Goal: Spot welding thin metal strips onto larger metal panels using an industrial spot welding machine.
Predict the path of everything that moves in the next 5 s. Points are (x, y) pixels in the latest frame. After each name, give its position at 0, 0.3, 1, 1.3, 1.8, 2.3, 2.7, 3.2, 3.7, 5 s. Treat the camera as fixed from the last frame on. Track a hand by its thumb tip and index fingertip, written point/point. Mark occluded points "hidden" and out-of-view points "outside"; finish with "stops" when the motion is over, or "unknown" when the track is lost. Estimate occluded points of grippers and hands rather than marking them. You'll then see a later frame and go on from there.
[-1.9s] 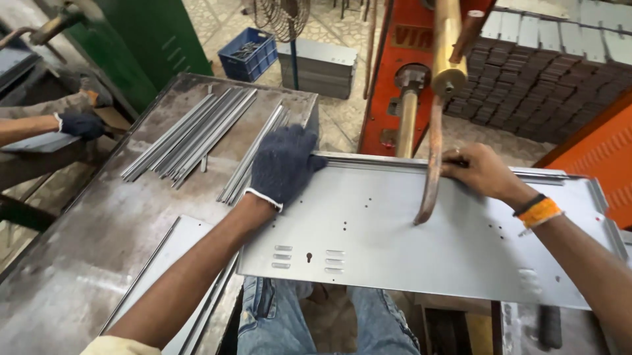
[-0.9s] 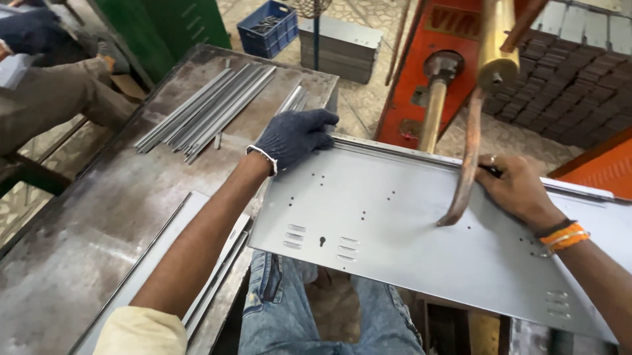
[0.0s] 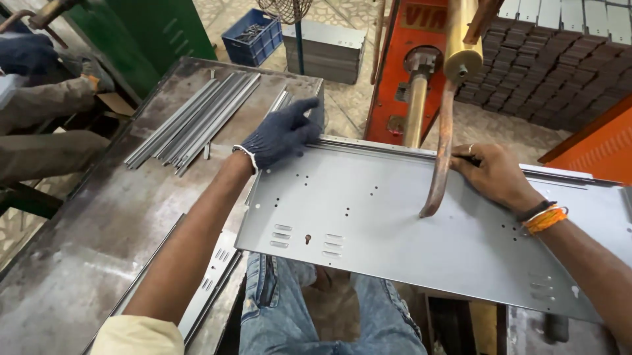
grey vented metal panel: (425, 222) (434, 224) (434, 222) (437, 221) (431, 275) (433, 283) (468, 295) (499, 305) (502, 297) (435, 276)
long metal guide bar: (434, 155) (436, 157) (430, 154) (432, 152) (432, 200) (433, 209) (474, 215) (499, 223) (502, 216) (432, 196)
thin metal strip: (434, 161) (435, 162) (429, 159) (431, 157) (431, 205) (432, 214) (474, 221) (498, 229) (502, 221) (431, 202)
left hand: (313, 131)/(319, 106) (324, 140)/(323, 138) (321, 137)/(316, 132) (321, 137)/(315, 133) (305, 182)/(302, 180) (299, 189)/(302, 186) (336, 190)/(336, 186) (357, 196)/(361, 193) (374, 187)/(356, 182) (299, 157)/(299, 158)
right hand: (455, 162)/(452, 152) (456, 167)/(459, 162) (565, 181)/(569, 175) (565, 175)/(571, 180) (575, 237)/(582, 236) (579, 236)/(582, 231) (503, 231)/(518, 214) (519, 235)/(534, 231) (530, 229)/(537, 221) (531, 227)/(543, 222)

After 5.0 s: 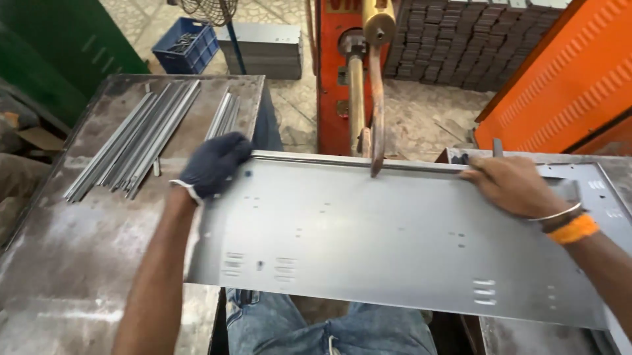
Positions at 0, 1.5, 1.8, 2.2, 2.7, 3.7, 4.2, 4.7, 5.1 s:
grey vented metal panel: (395, 235) (283, 248) (262, 237) (255, 232) (303, 312) (291, 316) outside (151, 295) (151, 295)
long metal guide bar: (380, 163) (273, 176) (259, 173) (253, 172) (288, 247) (420, 251) (332, 229) (325, 247) (524, 287)
thin metal strip: (380, 168) (273, 181) (259, 178) (253, 177) hidden hidden hidden hidden hidden
left hand: (248, 148)/(249, 150) (320, 183)/(310, 182) (295, 176)/(282, 176) (290, 170)/(275, 170) (337, 247)/(325, 246) (303, 251)/(297, 249) (76, 309)/(73, 305) (301, 235)/(313, 238) (477, 278)/(485, 281)
right hand: (468, 174)/(478, 168) (413, 176)/(420, 172) (419, 174)/(411, 171) (408, 179)/(402, 177) (410, 252)/(401, 228) (505, 270)/(517, 270) (398, 258)/(401, 253) (383, 282)/(389, 285) (514, 286)/(517, 286)

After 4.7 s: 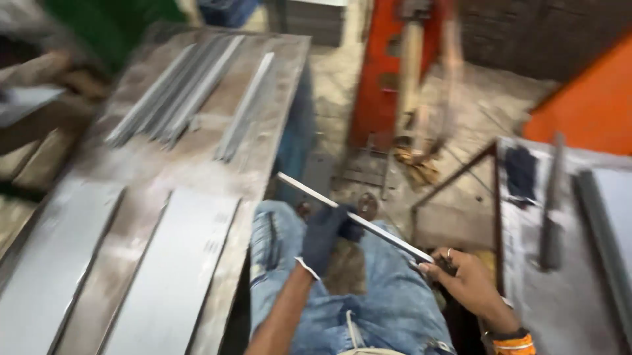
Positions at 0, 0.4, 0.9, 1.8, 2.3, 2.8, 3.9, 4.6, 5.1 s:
grey vented metal panel: (612, 237) (612, 237) (612, 237) outside (519, 199) (453, 175) (428, 144) (422, 131) (429, 150)
long metal guide bar: (365, 224) (578, 295) outside outside outside outside (464, 90) (451, 86) (457, 90)
thin metal strip: (266, 120) (266, 120) (266, 120) (266, 120) (266, 120) (266, 120) (266, 120) (260, 111) (254, 143)
left hand: (343, 208)/(353, 213) (534, 278)/(541, 282) (555, 296)/(553, 301) (561, 188)/(559, 181) (451, 232)/(474, 214) (420, 217)/(432, 202) (419, 202)/(425, 183) (251, 160)/(246, 160) (237, 212)/(242, 214)
right hand: (423, 267)/(428, 271) (566, 293)/(569, 293) (625, 292)/(629, 291) outside outside outside (461, 90)/(466, 84) (478, 95)/(480, 88) (463, 93)/(461, 86)

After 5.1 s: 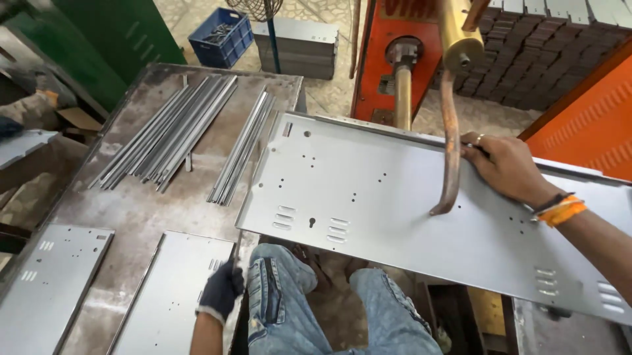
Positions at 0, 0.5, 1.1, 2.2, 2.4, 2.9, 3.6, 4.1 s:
grey vented metal panel: (439, 207) (443, 211) (447, 216) (431, 212) (434, 214) (445, 218) (439, 215) (446, 284)
long metal guide bar: (464, 145) (452, 143) (444, 143) (436, 144) (439, 145) (439, 149) (432, 147) (440, 204)
thin metal strip: (252, 187) (223, 198) (427, 155) (437, 149) (439, 149) (435, 153) (425, 151) (433, 207)
left hand: (233, 261)/(238, 262) (122, 305)/(129, 290) (326, 159)/(319, 158) (301, 134)/(307, 123) (303, 135)/(310, 123) (313, 148)/(317, 137) (300, 150)/(304, 141) (290, 197)/(295, 191)
right hand: (471, 149)/(468, 141) (458, 147)/(452, 141) (458, 146)/(451, 143) (461, 152)/(456, 145) (460, 153)/(458, 148) (506, 158)/(499, 146) (566, 158)/(570, 164) (585, 228)/(589, 227)

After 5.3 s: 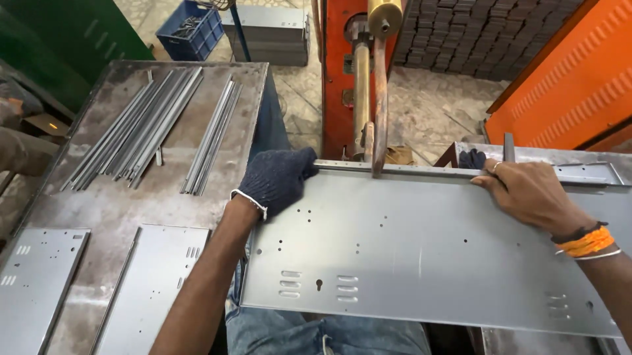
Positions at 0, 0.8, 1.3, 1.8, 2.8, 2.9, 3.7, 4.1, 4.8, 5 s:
grey vented metal panel: (454, 247) (503, 247) (498, 241) (368, 237) (316, 245) (313, 242) (253, 246) (257, 287) (292, 330) (292, 330)
long metal guide bar: (439, 171) (475, 170) (479, 164) (355, 162) (321, 171) (320, 167) (273, 173) (279, 204) (306, 256) (304, 257)
thin metal strip: (439, 176) (475, 176) (479, 170) (355, 168) (320, 176) (320, 172) (273, 178) (279, 209) hidden hidden
left hand: (307, 172)/(306, 167) (352, 142)/(353, 138) (362, 144)/(356, 150) (235, 167)/(227, 163) (362, 177)/(340, 176) (362, 177)/(336, 178) (305, 183)/(273, 188) (306, 212)/(276, 217) (335, 282)/(315, 262) (335, 283)/(315, 263)
right hand: (476, 181)/(490, 177) (520, 180)/(539, 176) (524, 176)/(537, 172) (455, 169)/(471, 168) (407, 174)/(425, 178) (404, 174)/(421, 177) (418, 176)/(415, 174) (414, 199)/(412, 195) (364, 269)/(365, 240) (362, 268)/(360, 243)

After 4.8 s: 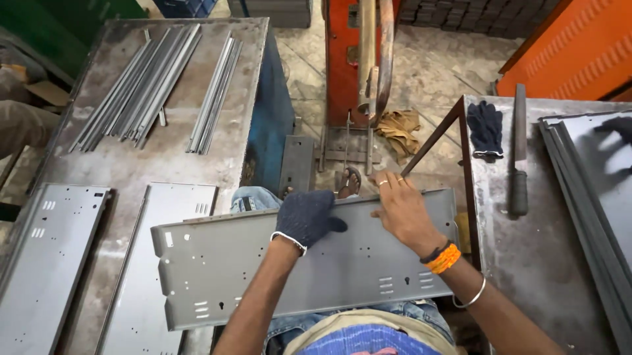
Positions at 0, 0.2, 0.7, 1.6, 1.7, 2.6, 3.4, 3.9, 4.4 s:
grey vented metal panel: (306, 261) (306, 261) (307, 259) (203, 197) stops
grey vented metal panel: (604, 197) (604, 197) (604, 197) (604, 197) (604, 197) (604, 197) outside (590, 133) (400, 127)
long metal guide bar: (316, 204) (314, 205) (417, 205) (298, 197) (302, 210) outside outside (626, 239) (621, 97)
left hand: (345, 228)/(326, 210) (345, 229)/(325, 211) (331, 219)/(322, 202) (89, 242)/(90, 242) (199, 212)/(207, 204) (501, 238)/(505, 244) (522, 188)/(507, 181) (470, 178)/(462, 173) (376, 172)/(386, 155)
right hand: (374, 215)/(375, 186) (372, 215)/(370, 190) (495, 213)/(504, 201) (360, 221)/(367, 224) (366, 237)/(371, 237) (607, 233)/(625, 228) outside outside outside

